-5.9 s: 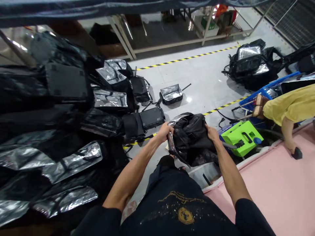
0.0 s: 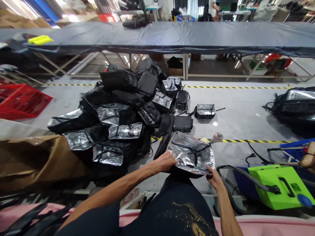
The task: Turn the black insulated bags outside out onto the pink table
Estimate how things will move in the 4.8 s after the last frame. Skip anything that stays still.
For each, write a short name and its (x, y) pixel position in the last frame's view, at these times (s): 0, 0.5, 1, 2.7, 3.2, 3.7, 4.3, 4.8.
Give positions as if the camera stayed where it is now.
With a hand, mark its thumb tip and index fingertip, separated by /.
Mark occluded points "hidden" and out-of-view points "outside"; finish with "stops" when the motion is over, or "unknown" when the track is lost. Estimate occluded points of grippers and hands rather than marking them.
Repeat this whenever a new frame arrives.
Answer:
black insulated bag with silver lining: (190, 154) (181, 151) (180, 147) hidden (183, 106) stops
black insulated bag with silver lining: hidden hidden hidden outside outside outside (228, 170) (228, 156)
right hand: (205, 166)/(207, 167) (196, 164)/(196, 161) (194, 157)/(196, 159) outside unknown

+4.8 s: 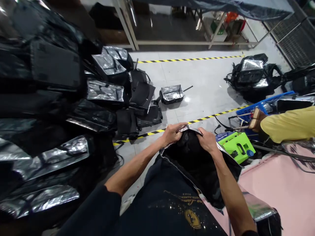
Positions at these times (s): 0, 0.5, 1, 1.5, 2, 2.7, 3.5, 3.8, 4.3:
black insulated bag with silver lining: (199, 164) (196, 154) (192, 152) (197, 147) (179, 170) (183, 172) (179, 148) (178, 146) (174, 149)
left hand: (179, 132)/(187, 124) (183, 124)/(181, 129) (186, 125)/(183, 129) (180, 125)/(177, 122) (184, 154)/(183, 137) (180, 170)/(190, 154) (174, 147)/(177, 135) (176, 142)/(177, 124) (176, 142)/(179, 127)
right hand: (196, 132)/(196, 133) (192, 126)/(194, 129) (195, 125)/(196, 126) (215, 163)/(217, 160) (204, 188)/(204, 174) (208, 173)/(209, 161) (192, 132)/(194, 133) (190, 124)/(194, 129) (195, 120)/(196, 123)

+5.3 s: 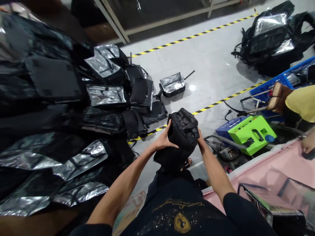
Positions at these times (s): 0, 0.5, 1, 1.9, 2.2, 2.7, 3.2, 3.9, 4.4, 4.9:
black insulated bag with silver lining: (178, 139) (181, 138) (180, 130) (186, 133) (193, 139) (188, 138) (179, 141) (163, 128) (210, 175) (203, 178)
left hand: (178, 147)/(169, 118) (174, 145)/(171, 126) (181, 154)/(175, 132) (174, 138)/(177, 130) (174, 139)/(178, 136) (152, 120)/(153, 128) (147, 136)/(149, 141) (123, 131)/(124, 140) unknown

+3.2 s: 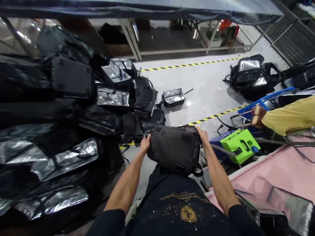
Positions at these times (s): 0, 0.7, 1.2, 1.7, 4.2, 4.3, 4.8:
black insulated bag with silver lining: (175, 149) (161, 134) (203, 183) (195, 191) (121, 100) stops
black insulated bag with silver lining: (263, 216) (263, 216) (263, 216) (263, 216) (226, 185) (220, 178) (206, 172)
left hand: (150, 135)/(151, 140) (141, 120)/(138, 129) unknown
right hand: (195, 127)/(196, 133) (226, 132)/(218, 135) outside outside unknown

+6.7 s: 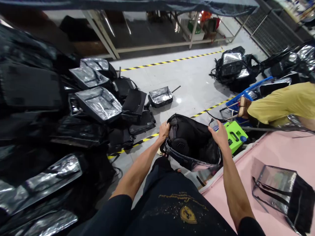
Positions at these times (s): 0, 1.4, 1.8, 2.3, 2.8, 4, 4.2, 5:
black insulated bag with silver lining: (192, 143) (179, 167) (172, 153) (168, 145) (175, 143) (173, 137) stops
left hand: (170, 123)/(170, 127) (174, 169)/(182, 160) (165, 152)/(171, 139) (164, 138)/(159, 127) unknown
right hand: (208, 128)/(214, 123) (205, 164)/(204, 156) (189, 137)/(191, 133) (176, 122)/(183, 123) (179, 115)/(180, 125) (187, 127)/(187, 130) (185, 125)/(185, 130) (202, 128)/(203, 132)

